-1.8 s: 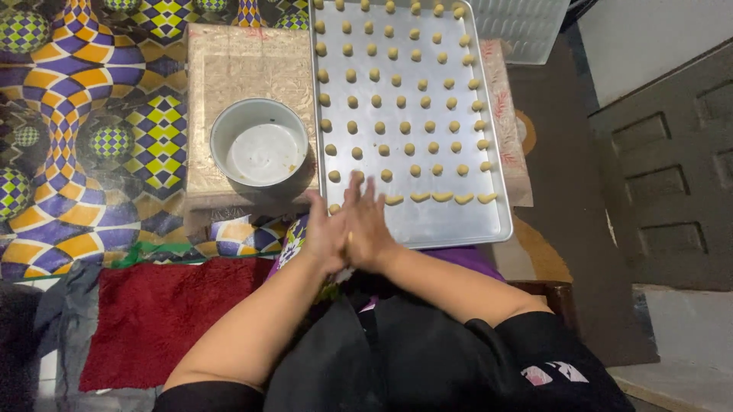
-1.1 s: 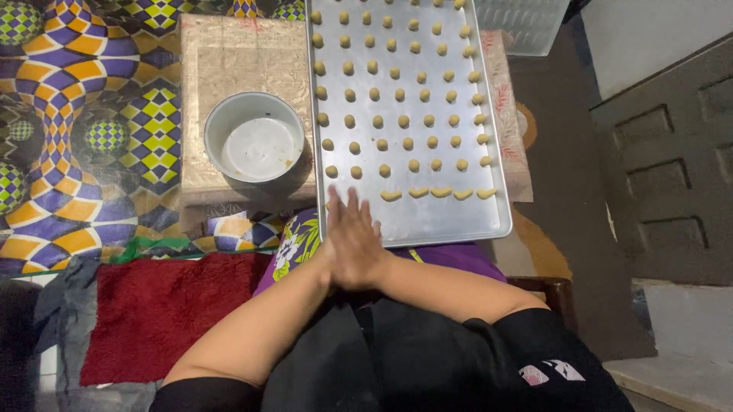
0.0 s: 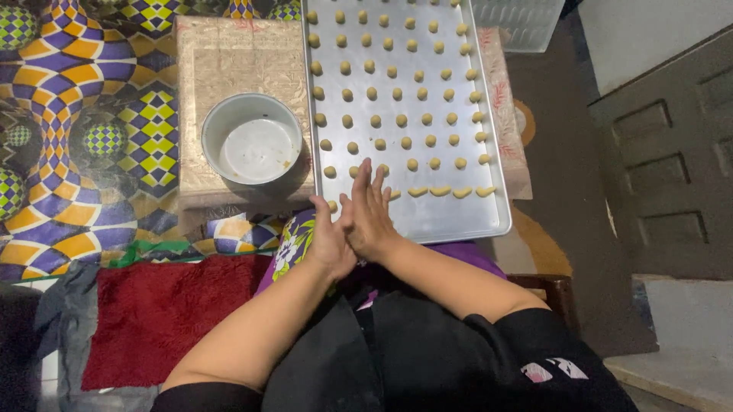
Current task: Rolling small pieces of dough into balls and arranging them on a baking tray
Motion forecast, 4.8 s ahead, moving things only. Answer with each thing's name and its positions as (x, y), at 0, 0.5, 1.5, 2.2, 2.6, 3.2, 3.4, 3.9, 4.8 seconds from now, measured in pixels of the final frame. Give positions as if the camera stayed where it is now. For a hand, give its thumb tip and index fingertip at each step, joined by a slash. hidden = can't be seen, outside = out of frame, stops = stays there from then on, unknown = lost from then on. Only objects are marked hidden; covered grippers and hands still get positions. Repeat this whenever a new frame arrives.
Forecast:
left hand: (305, 197)/(351, 190) (308, 196)/(361, 191) (308, 197)/(361, 193) (302, 193)/(364, 197) (306, 199)/(355, 194) (324, 198)/(359, 201) (312, 195)/(366, 203) (320, 209)/(355, 203) (322, 204)/(373, 207)
right hand: (332, 227)/(361, 167) (327, 242)/(356, 178) (339, 231)/(356, 177) (379, 191)/(364, 160) (351, 235)/(348, 222) (340, 241)/(338, 237) (345, 240)/(340, 216) (335, 225)/(352, 175) (338, 222)/(359, 172)

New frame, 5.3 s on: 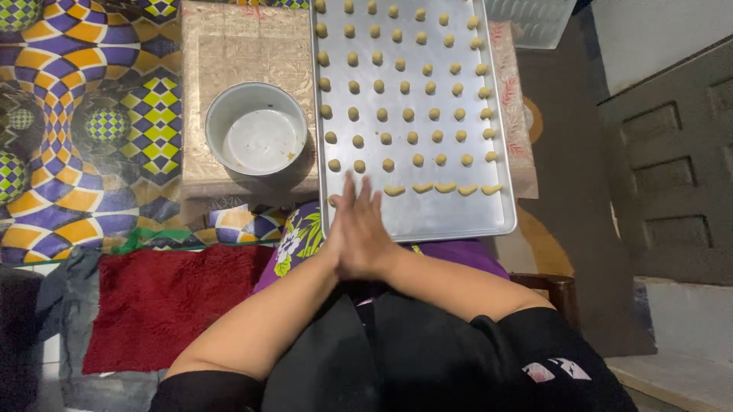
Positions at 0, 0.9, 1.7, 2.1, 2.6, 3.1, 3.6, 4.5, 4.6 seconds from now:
left hand: (325, 180)/(363, 176) (313, 189)/(355, 175) (313, 181)/(364, 176) (313, 188)/(367, 183) (294, 188)/(352, 180) (325, 182)/(339, 176) (323, 182)/(345, 178) (345, 184)/(359, 199) (354, 188)/(371, 202)
right hand: (340, 230)/(368, 170) (335, 283)/(348, 190) (327, 244)/(353, 184) (327, 250)/(355, 182) (352, 242)/(357, 213) (353, 232)/(351, 223) (353, 235)/(353, 220) (355, 231)/(351, 228) (358, 229)/(353, 231)

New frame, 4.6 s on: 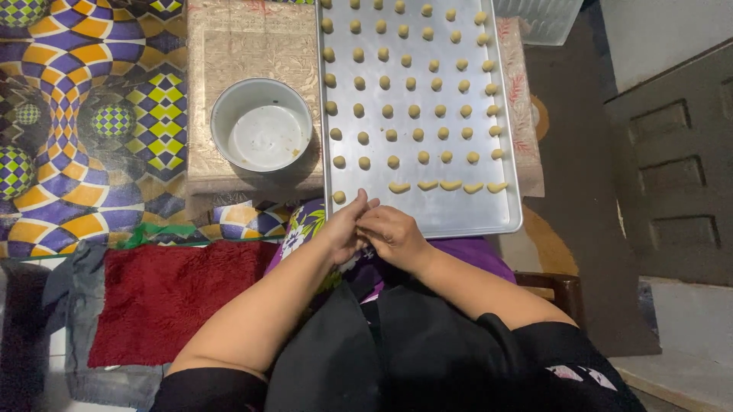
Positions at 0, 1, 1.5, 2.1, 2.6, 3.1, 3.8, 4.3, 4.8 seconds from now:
small yellow dough piece: (353, 229) (355, 228) (378, 202) (378, 208) (369, 210) (368, 199) (363, 189) stops
left hand: (357, 184)/(374, 198) (335, 184)/(365, 190) (333, 176)/(342, 184) (337, 179)/(350, 184) (339, 182)/(352, 187) (333, 182)/(344, 185) (327, 184)/(334, 185) (320, 181)/(326, 181) (316, 181)/(321, 180)
right hand: (360, 225)/(355, 226) (357, 225)/(350, 220) (378, 207)/(378, 197) (380, 217)/(381, 203) (371, 214)/(372, 208) (373, 203)/(376, 196) (366, 196)/(367, 191) stops

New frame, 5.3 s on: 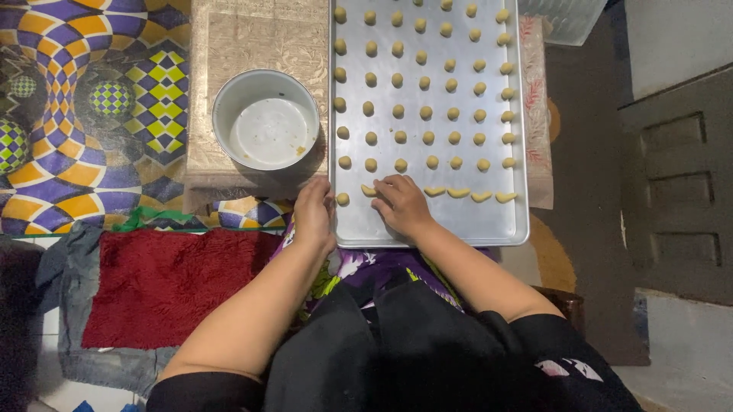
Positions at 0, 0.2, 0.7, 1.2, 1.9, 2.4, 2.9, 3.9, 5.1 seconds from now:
left hand: (327, 177)/(327, 175) (325, 177)/(327, 175) (324, 175)/(326, 174) (329, 179)/(347, 188) (318, 242)/(342, 178) (321, 239)/(336, 196) (309, 173)/(360, 178) (322, 182)/(374, 191) (326, 176)/(365, 172)
right hand: (372, 201)/(375, 186) (383, 201)/(385, 193) (343, 210)/(340, 196) (334, 223)/(335, 217) (334, 223)/(355, 160) (331, 247)/(347, 183) (330, 256)/(347, 184) (338, 221)/(371, 163) (331, 247)/(363, 177)

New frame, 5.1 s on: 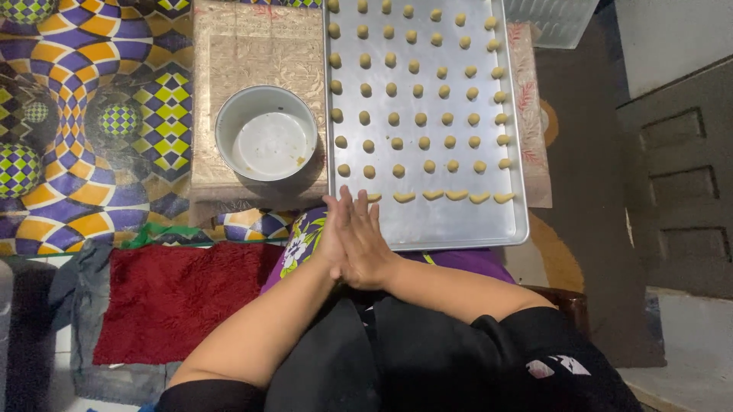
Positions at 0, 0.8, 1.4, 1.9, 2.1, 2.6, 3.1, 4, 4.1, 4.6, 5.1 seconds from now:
left hand: (321, 186)/(360, 180) (324, 195)/(376, 199) (319, 193)/(375, 195) (314, 199)/(371, 199) (324, 188)/(372, 191) (316, 192)/(360, 186) (321, 195)/(369, 194) (320, 190)/(373, 192) (320, 196)/(378, 201) (321, 195)/(379, 201) (328, 197)/(377, 200)
right hand: (329, 255)/(357, 185) (333, 231)/(365, 176) (342, 251)/(360, 188) (343, 228)/(368, 179) (339, 256)/(358, 188) (331, 264)/(353, 196) (339, 264)/(355, 196) (338, 243)/(363, 180) (342, 241)/(363, 177) (344, 228)/(368, 173) (348, 228)/(370, 172)

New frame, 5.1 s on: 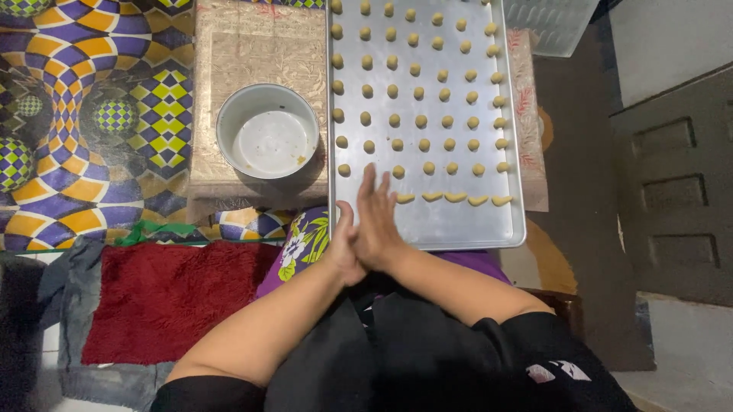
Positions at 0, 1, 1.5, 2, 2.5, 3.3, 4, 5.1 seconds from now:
left hand: (331, 195)/(378, 199) (315, 187)/(360, 183) (303, 184)/(354, 184) (308, 182)/(362, 182) (318, 194)/(361, 185) (313, 187)/(365, 184) (311, 189)/(372, 195) (330, 186)/(358, 196)
right hand: (349, 226)/(372, 171) (324, 280)/(347, 197) (331, 257)/(350, 190) (337, 241)/(362, 173) (339, 221)/(367, 161) (352, 227)/(375, 167) (330, 248)/(354, 175) (368, 234)/(368, 217)

